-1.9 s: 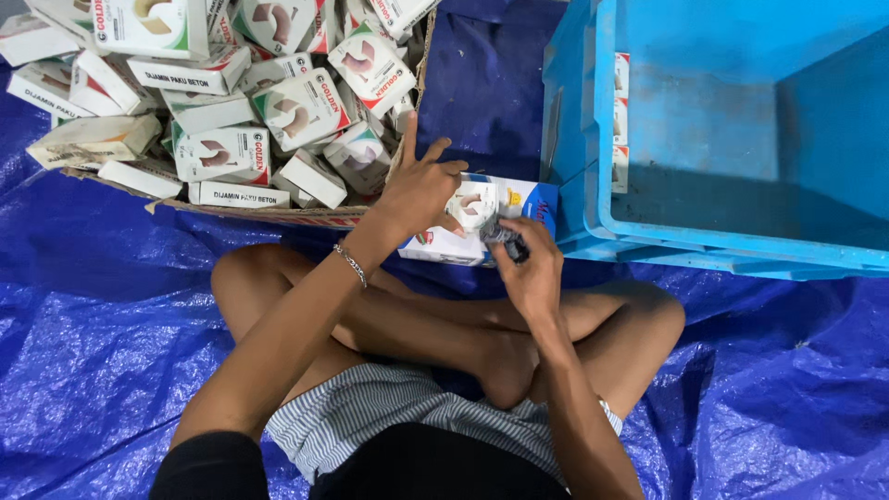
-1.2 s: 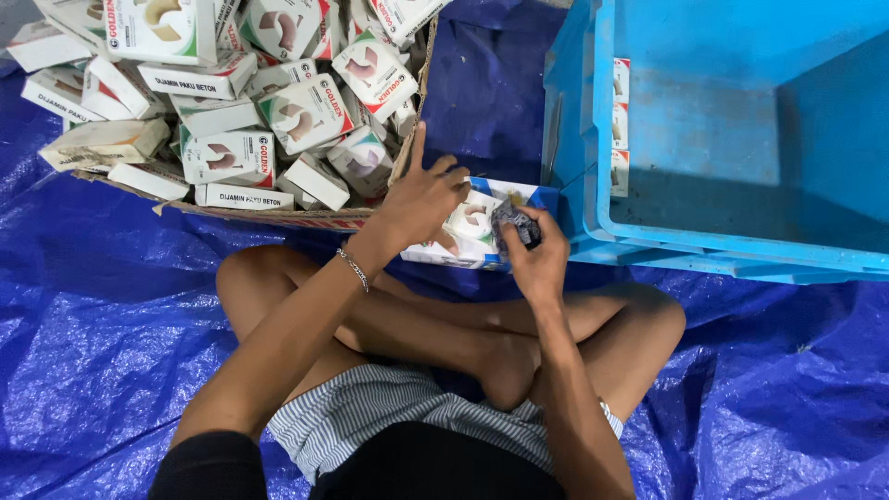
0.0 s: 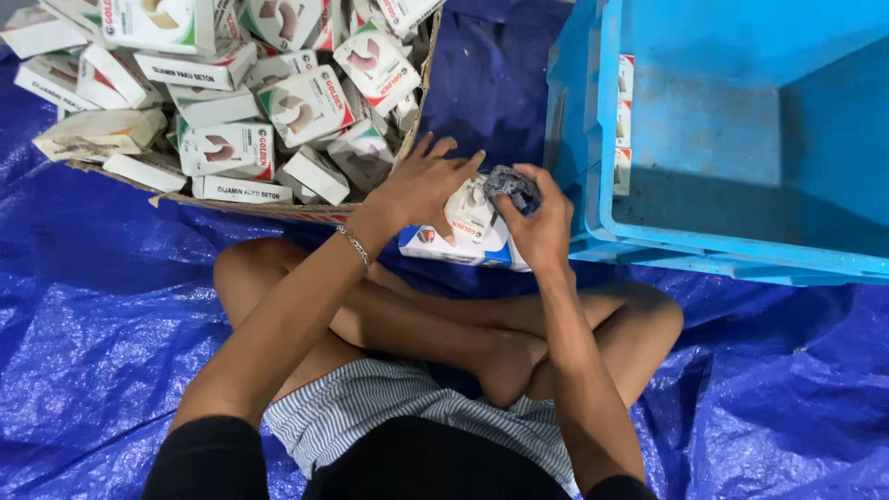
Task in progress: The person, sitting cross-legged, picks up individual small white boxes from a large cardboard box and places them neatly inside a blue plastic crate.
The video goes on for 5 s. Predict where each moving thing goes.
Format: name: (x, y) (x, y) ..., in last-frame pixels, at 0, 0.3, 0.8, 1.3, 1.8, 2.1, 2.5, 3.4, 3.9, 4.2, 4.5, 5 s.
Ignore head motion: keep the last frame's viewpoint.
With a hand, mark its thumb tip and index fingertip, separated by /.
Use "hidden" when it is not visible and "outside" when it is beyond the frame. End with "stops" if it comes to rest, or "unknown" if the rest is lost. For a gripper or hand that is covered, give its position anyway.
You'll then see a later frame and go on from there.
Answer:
dark gray wiping cloth: (511, 190) (488, 199) (489, 195) (502, 211) (489, 226) (481, 191) (496, 231) (497, 195) (514, 210) (481, 219) (512, 220) (482, 233)
left hand: (446, 241)/(479, 155) (455, 243)/(484, 154) (455, 249)/(489, 154) (457, 253)/(490, 155) (453, 242)/(464, 173) (460, 252)/(463, 177) (465, 255)/(464, 177) (464, 254)/(465, 179) (466, 255)/(466, 180) (465, 250)/(466, 180) (467, 254)/(466, 181) (462, 242)/(466, 181)
right hand: (503, 191)/(515, 161) (486, 211)/(491, 178) (490, 200)/(495, 171) (501, 219)/(500, 202) (483, 238)/(480, 212) (482, 200)/(476, 179) (488, 245)/(486, 223) (488, 198)/(494, 184) (504, 213)/(508, 204) (471, 226)/(473, 209) (499, 227)/(506, 213) (468, 241)/(478, 225)

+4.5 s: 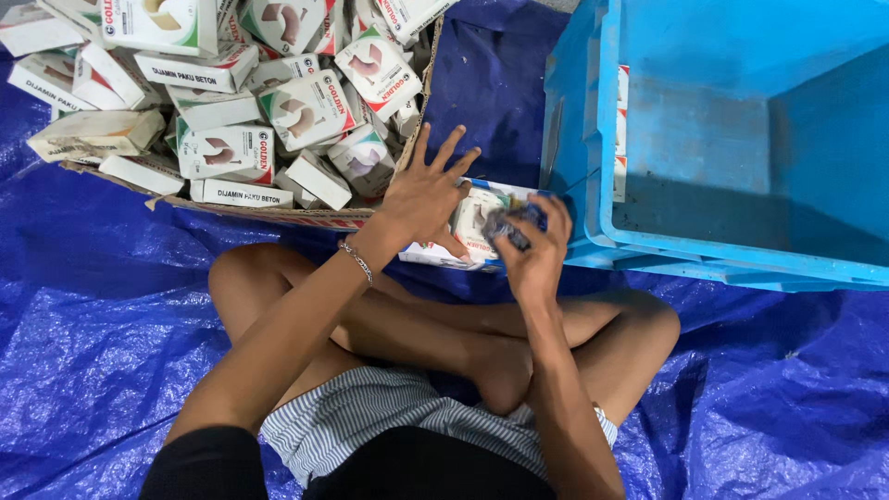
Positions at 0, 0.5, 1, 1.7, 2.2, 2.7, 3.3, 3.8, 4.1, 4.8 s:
dark gray wiping cloth: (511, 226) (482, 239) (485, 206) (490, 208) (510, 216) (505, 243) (498, 241) (478, 234) (511, 217) (503, 209)
right hand: (499, 233)/(505, 219) (468, 247)/(478, 231) (472, 214)/(482, 201) (478, 210)/(486, 200) (496, 218)/(505, 207) (490, 240)/(498, 228) (480, 244)/(491, 230) (466, 232)/(474, 219) (500, 216)/(506, 205) (492, 210)/(500, 197)

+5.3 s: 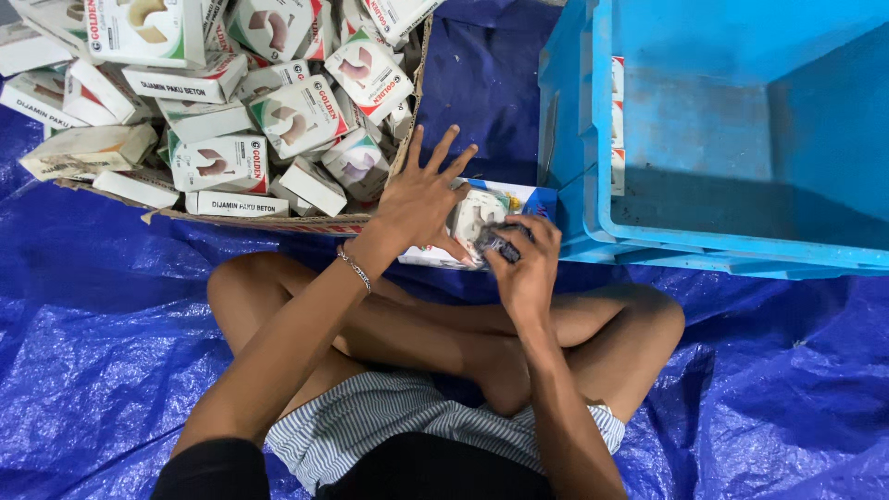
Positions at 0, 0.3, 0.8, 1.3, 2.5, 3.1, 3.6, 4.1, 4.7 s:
dark gray wiping cloth: (500, 242) (483, 211) (507, 216) (491, 247) (474, 231) (472, 219) (492, 211) (504, 226) (506, 230)
right hand: (486, 246)/(493, 232) (471, 214)/(478, 199) (494, 212)/(501, 201) (477, 250)/(481, 235) (460, 234)/(465, 218) (465, 227)/(469, 208) (481, 215)/(488, 200) (490, 227)/(498, 213) (494, 230)/(499, 214)

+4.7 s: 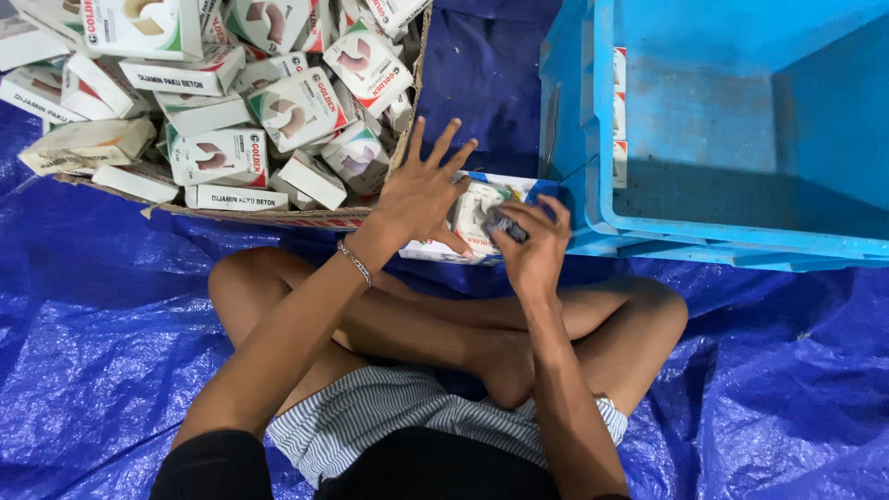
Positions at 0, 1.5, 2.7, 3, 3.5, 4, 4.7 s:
dark gray wiping cloth: (506, 224) (473, 211) (489, 203) (484, 241) (472, 218) (502, 224) (519, 216)
right hand: (494, 223)/(499, 207) (468, 216)/(471, 198) (479, 213)/(486, 192) (467, 246)/(476, 229) (465, 222)/(469, 203) (493, 222)/(501, 202) (522, 218)/(533, 189)

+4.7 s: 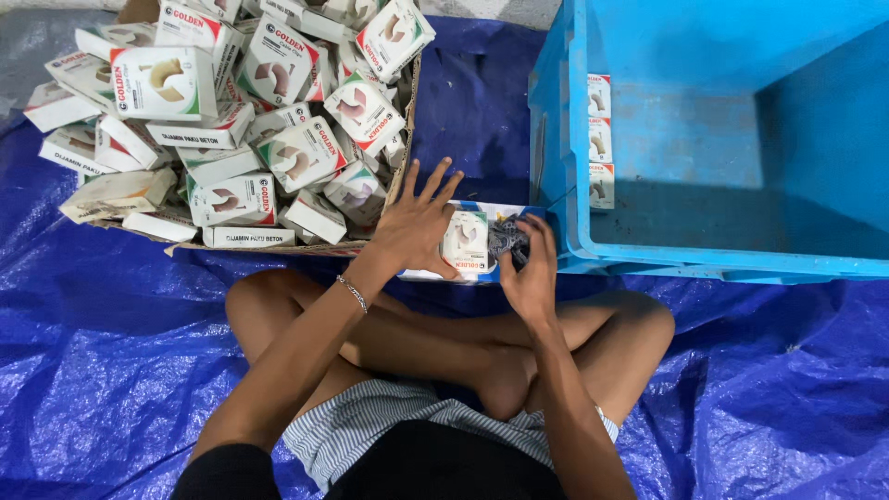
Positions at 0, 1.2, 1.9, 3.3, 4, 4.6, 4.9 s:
dark gray wiping cloth: (508, 242) (476, 243) stops
small white Golden cable clip box: (467, 240) (581, 190) (645, 200) (602, 243) (609, 230) stops
left hand: (456, 279)/(446, 211) (564, 244)/(554, 151) (641, 238)/(601, 196) (630, 226)/(621, 216) (628, 207)/(611, 195) (454, 177)/(437, 136) (383, 156)/(353, 93)
right hand: (510, 245)/(519, 218) (592, 259)/(659, 146) (662, 235)/(632, 184) (608, 234)/(610, 222) (631, 192)/(639, 203) (447, 150)/(444, 134) (397, 144)/(365, 71)

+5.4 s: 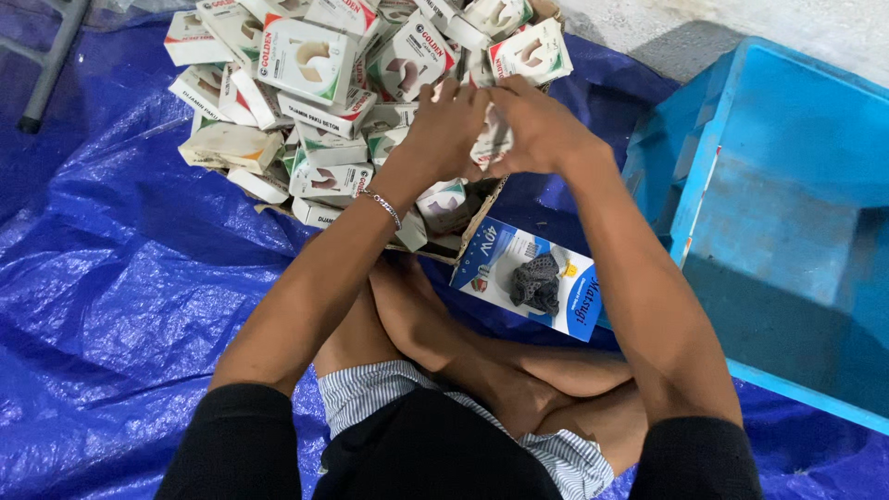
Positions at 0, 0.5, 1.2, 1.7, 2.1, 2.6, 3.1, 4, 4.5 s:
dark gray wiping cloth: (536, 283) (537, 282) (556, 252) (545, 259) (544, 281) (534, 288) (525, 289) (556, 274) (552, 280)
small white Golden cable clip box: (489, 136) (536, 242) (524, 276) (522, 282) (524, 277) (527, 278) (529, 274) (530, 281) (532, 282)
left hand: (477, 182)/(479, 100) (506, 266)/(539, 212) (505, 304)/(523, 231) (504, 296)/(525, 234) (503, 304)/(520, 235) (510, 291)/(526, 242) (507, 304)/(525, 242) (508, 310)/(528, 244) (512, 313)/(527, 243)
right hand: (493, 177)/(486, 98) (512, 307)/(560, 242) (557, 277)/(572, 232) (549, 276)/(565, 254) (544, 292)/(553, 273) (537, 302)/(541, 285) (540, 303)/(534, 288) (550, 281)/(564, 270) (537, 288)/(547, 278)

